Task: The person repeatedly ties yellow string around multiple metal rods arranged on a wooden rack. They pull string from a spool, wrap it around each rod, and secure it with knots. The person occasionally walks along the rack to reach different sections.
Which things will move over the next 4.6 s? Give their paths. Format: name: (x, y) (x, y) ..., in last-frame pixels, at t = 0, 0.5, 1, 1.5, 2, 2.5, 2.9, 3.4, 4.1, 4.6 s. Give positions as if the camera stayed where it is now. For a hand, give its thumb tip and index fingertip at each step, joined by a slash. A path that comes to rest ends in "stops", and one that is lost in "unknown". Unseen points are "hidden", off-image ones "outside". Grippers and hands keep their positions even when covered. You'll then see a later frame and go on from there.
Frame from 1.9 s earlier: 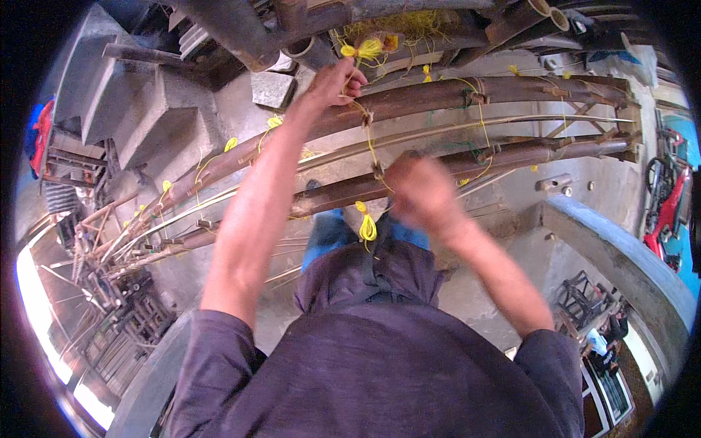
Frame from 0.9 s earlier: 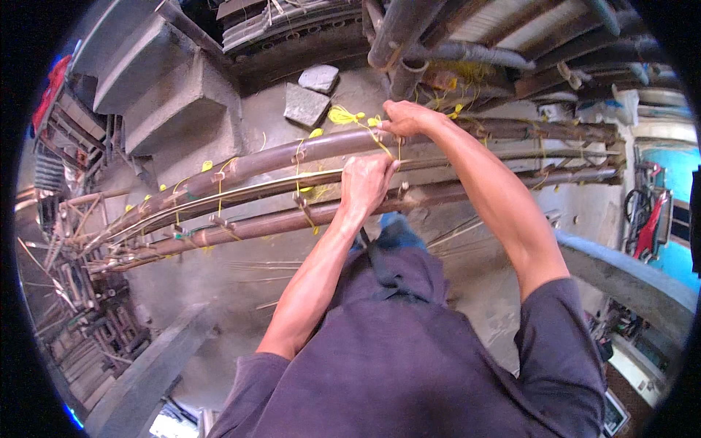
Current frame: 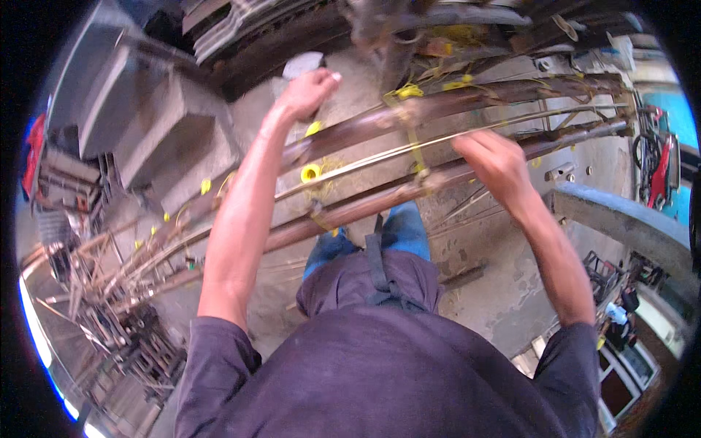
yellow string bundle: hidden (260, 170) (279, 142) (298, 107) (229, 158) (229, 158) hidden hidden hidden hidden
yellow string bundle: (314, 128) (314, 128) (306, 259) (307, 254) (309, 250) (310, 244) (310, 244) hidden hidden hidden
yellow string bundle: hidden hidden hidden hidden hidden (256, 192) (219, 151) (251, 143) (308, 133) (308, 133)
yellow string bundle: hidden hidden hidden hidden hidden (234, 284) (247, 280) (236, 279) (216, 277) hidden
yellow string bundle: hidden hidden hidden hidden hidden hidden hidden (205, 270) (165, 198) (162, 213)
yellow string bundle: (206, 186) (206, 186) (206, 186) (206, 186) (206, 186) (206, 186) (206, 186) (206, 186) (210, 264) (200, 307)
left hand: (339, 74)/(336, 80) (317, 196)/(313, 174) (311, 192)/(307, 187) (290, 110)/(290, 117) (234, 217)/(233, 209) (238, 214)/(236, 213) (244, 135)/(246, 150) (168, 248)/(174, 234) (157, 203)/(163, 218) (156, 190)/(162, 180)
right hand: (466, 165)/(454, 151) (279, 221)/(278, 213) (295, 228)/(290, 221) (324, 276)/(305, 262) (165, 254)/(164, 247) (227, 260)/(223, 252) (254, 285)/(244, 276) (192, 273)/(199, 266) (202, 281)/(199, 277) (207, 326)/(197, 309)

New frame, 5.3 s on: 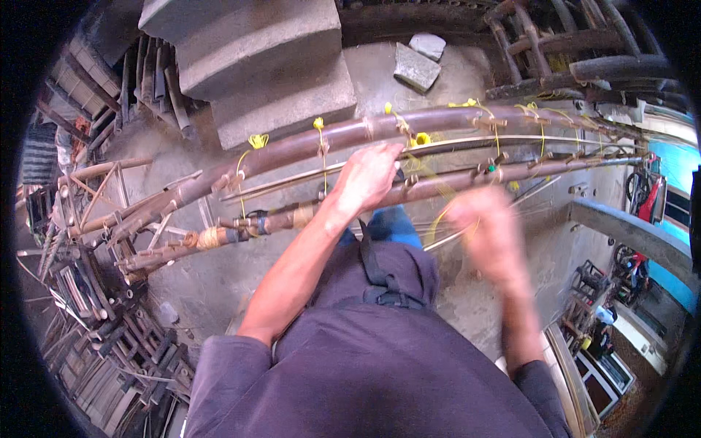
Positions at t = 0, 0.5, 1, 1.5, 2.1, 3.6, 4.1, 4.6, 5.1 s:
yellow string bundle: (438, 224) (315, 104) (376, 45) (388, 109) hidden hidden hidden hidden hidden
yellow string bundle: (389, 108) (381, 173) (370, 245) (416, 201) hidden hidden hidden hidden hidden
yellow string bundle: (319, 124) (319, 124) (319, 124) (319, 124) (275, 80) hidden (308, 193) hidden hidden
yellow string bundle: hidden hidden hidden hidden (272, 144) (311, 117) (311, 117) hidden hidden
yellow string bundle: (257, 141) (257, 141) (257, 141) (257, 141) (257, 141) (250, 125) (224, 279) (333, 297) hidden
left hand: (396, 159)/(398, 142) (416, 149)/(408, 149) (417, 86)/(406, 101) (332, 98)/(329, 92) (327, 174)/(319, 173) (260, 188)/(260, 189) (197, 111)/(209, 125) (251, 89)/(255, 83) (476, 186)/(479, 170)
right hand: (430, 213)/(430, 213) (400, 93)/(408, 84) (374, 233)/(368, 226) (336, 229)/(332, 228) (291, 121)/(293, 113) (227, 125)/(234, 116) (235, 271)/(225, 259) (273, 404)/(260, 398) (396, 249)/(394, 249)

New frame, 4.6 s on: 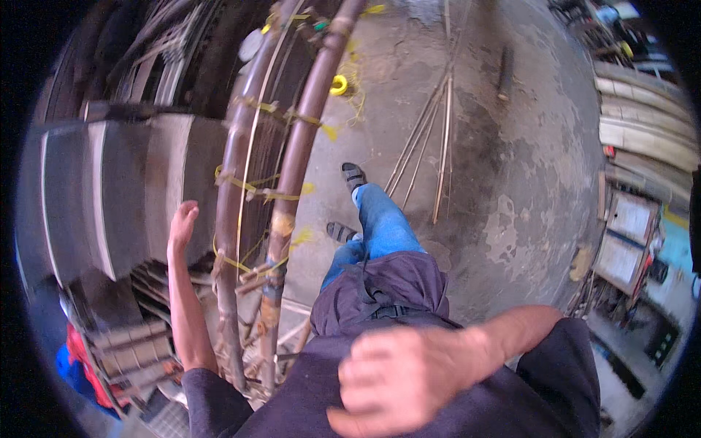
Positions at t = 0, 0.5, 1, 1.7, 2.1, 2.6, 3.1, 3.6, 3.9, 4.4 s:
long thin bamboo strip: (447, 115) (447, 115) (447, 119) (530, 15) outside (319, 7) outside outside hidden hidden
left hand: (195, 203)/(196, 198) (331, 50)/(318, 42) (353, 38)/(326, 49) (482, 154)/(472, 154) (313, 42)/(319, 52) (250, 222)/(235, 227) outside outside outside unknown
right hand: (359, 386)/(331, 387) (425, 161)/(425, 163) (433, 139)/(435, 142) (520, 16)/(524, 16) (441, 124)/(444, 122) (452, 172)/(448, 178) (475, 3)/(472, 3) (500, 32)/(498, 38) outside unknown

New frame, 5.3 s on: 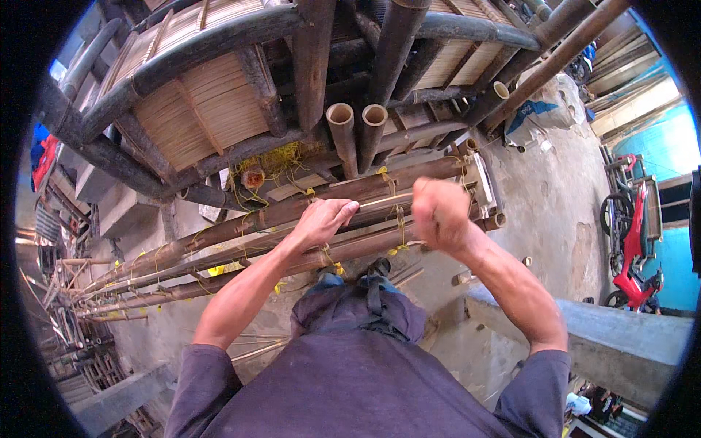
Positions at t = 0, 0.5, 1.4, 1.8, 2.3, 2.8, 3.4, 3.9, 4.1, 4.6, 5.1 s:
long thin bamboo strip: (290, 227) (288, 245) (264, 265) (276, 246) (262, 249) (261, 258) stops
yellow string bundle: (382, 172) (382, 172) (382, 172) (382, 172) (382, 172) (370, 223) (355, 285) (444, 241) (408, 268) (409, 256) (446, 280)
yellow string bundle: hidden hidden hidden hidden (393, 259) (397, 255) (402, 250) (408, 245) (405, 252) (399, 267) (426, 260)
left hand: (354, 204)/(340, 221) (351, 212)/(334, 225) (404, 350)/(399, 302) (346, 224)/(337, 227) (371, 221)/(369, 218) (385, 218)/(382, 212) (394, 210)/(395, 209) (396, 208)/(391, 218) (401, 249)/(396, 243) (391, 275)/(385, 271) (410, 220)/(405, 225)
right hand: (431, 182)/(434, 194) (400, 173)/(386, 195) (539, 184)/(525, 178) (487, 172)/(467, 188) (408, 303)/(413, 288) (382, 223)/(375, 215) (363, 280)/(359, 274) (470, 233)/(445, 225) (424, 263)/(417, 246) (422, 256)/(410, 246) (411, 265)/(404, 255)

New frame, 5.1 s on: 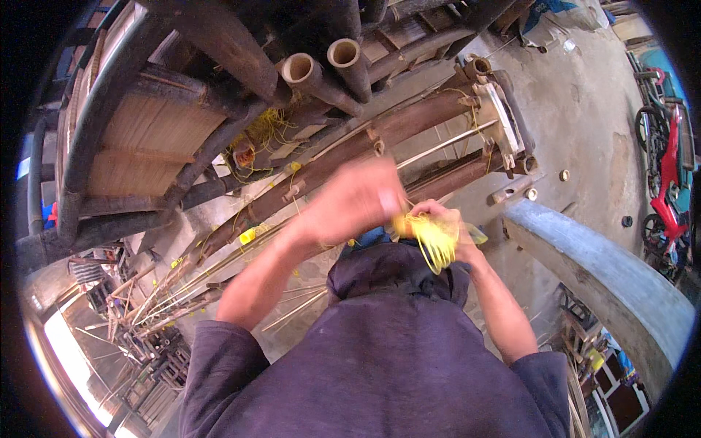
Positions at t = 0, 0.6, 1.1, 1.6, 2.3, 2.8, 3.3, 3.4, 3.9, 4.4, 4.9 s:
yellow string bundle: (471, 233) (428, 216) (428, 216) (428, 216) (428, 216) (428, 216) (428, 216) (428, 216) (428, 216) hidden hidden
yellow string bundle: (434, 241) (365, 121) (365, 121) (365, 121) (365, 121) (365, 121) (365, 121) (365, 121) (365, 121) hidden hidden
yellow string bundle: hidden hidden hidden hidden hidden (311, 270) (243, 199) (247, 187) (274, 123) hidden hidden
yellow string bundle: hidden hidden hidden hidden (290, 169) (290, 169) (290, 169) (271, 169) (322, 261) (312, 265) (299, 270)
yellow string bundle: hidden hidden hidden hidden hidden hidden hidden hidden hidden (272, 280) (204, 249)
left hand: (398, 199)/(396, 200) (380, 85)/(370, 80) (461, 136)/(456, 125) (473, 129)/(466, 131) (295, 100)/(299, 99) (300, 223)/(295, 203) (313, 210)/(314, 207) (314, 210)/(315, 205) (279, 142)/(288, 155) (216, 182)/(226, 175) (247, 254)/(244, 247)
right hand: (424, 225)/(415, 213) (460, 230)/(465, 210) (473, 136)/(468, 123) (465, 192)/(457, 186) (385, 276)/(387, 243) (319, 245)/(328, 230) (267, 185)/(271, 163) (260, 168)/(266, 157) (324, 281)/(320, 276) (328, 244)/(327, 236) (220, 287)/(218, 281)

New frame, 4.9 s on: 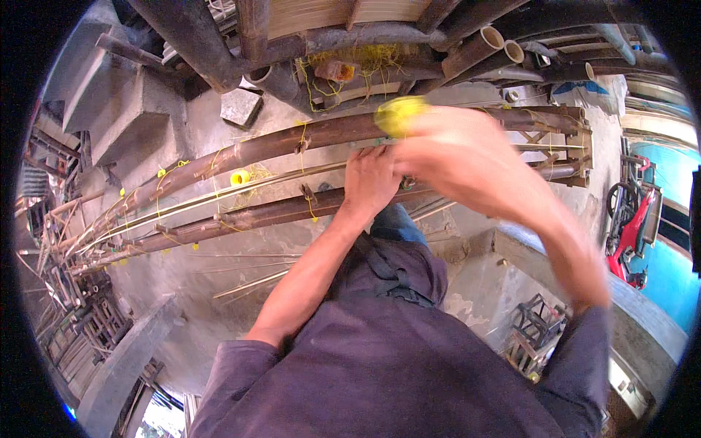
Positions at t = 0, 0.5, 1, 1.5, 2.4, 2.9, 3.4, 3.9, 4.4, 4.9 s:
yellow string bundle: (315, 218) hidden hidden hidden (253, 76) (311, 104) (311, 104) (311, 104) (311, 104) hidden
yellow string bundle: hidden hidden hidden hidden hidden hidden (163, 128) (236, 279) (224, 265) (211, 250)
yellow string bundle: hidden hidden hidden hidden hidden hidden (182, 141) (207, 135) (233, 129) hidden
yellow string bundle: hidden hidden hidden hidden hidden hidden (189, 246) (189, 246) (189, 246) (127, 181)
yellow string bundle: (469, 195) (487, 190) (487, 190) hidden hidden hidden hidden hidden hidden hidden
yellow string bundle: (401, 115) (377, 56) (401, 71) (386, 100) (386, 100) (386, 100) hidden hidden hidden hidden
yellow string bundle: hidden (415, 327) (389, 235) hidden hidden hidden hidden hidden hidden hidden
left hand: (402, 158)/(397, 148) (395, 157)/(383, 157) (389, 83)/(384, 93) (280, 123)/(282, 116) (310, 116)/(308, 135) (220, 110)/(236, 113) (233, 182)/(229, 182) (216, 156)/(222, 168) (181, 122)/(189, 118) (179, 204)/(179, 203)
right hand: (416, 174)/(413, 165) (392, 196)/(393, 196) (416, 187)/(413, 179) (317, 243)/(317, 244) (284, 240)/(282, 236) (259, 257)/(259, 241) (181, 157)/(189, 137) (226, 255)/(225, 250) (201, 267)/(206, 244) (131, 175)/(145, 157)

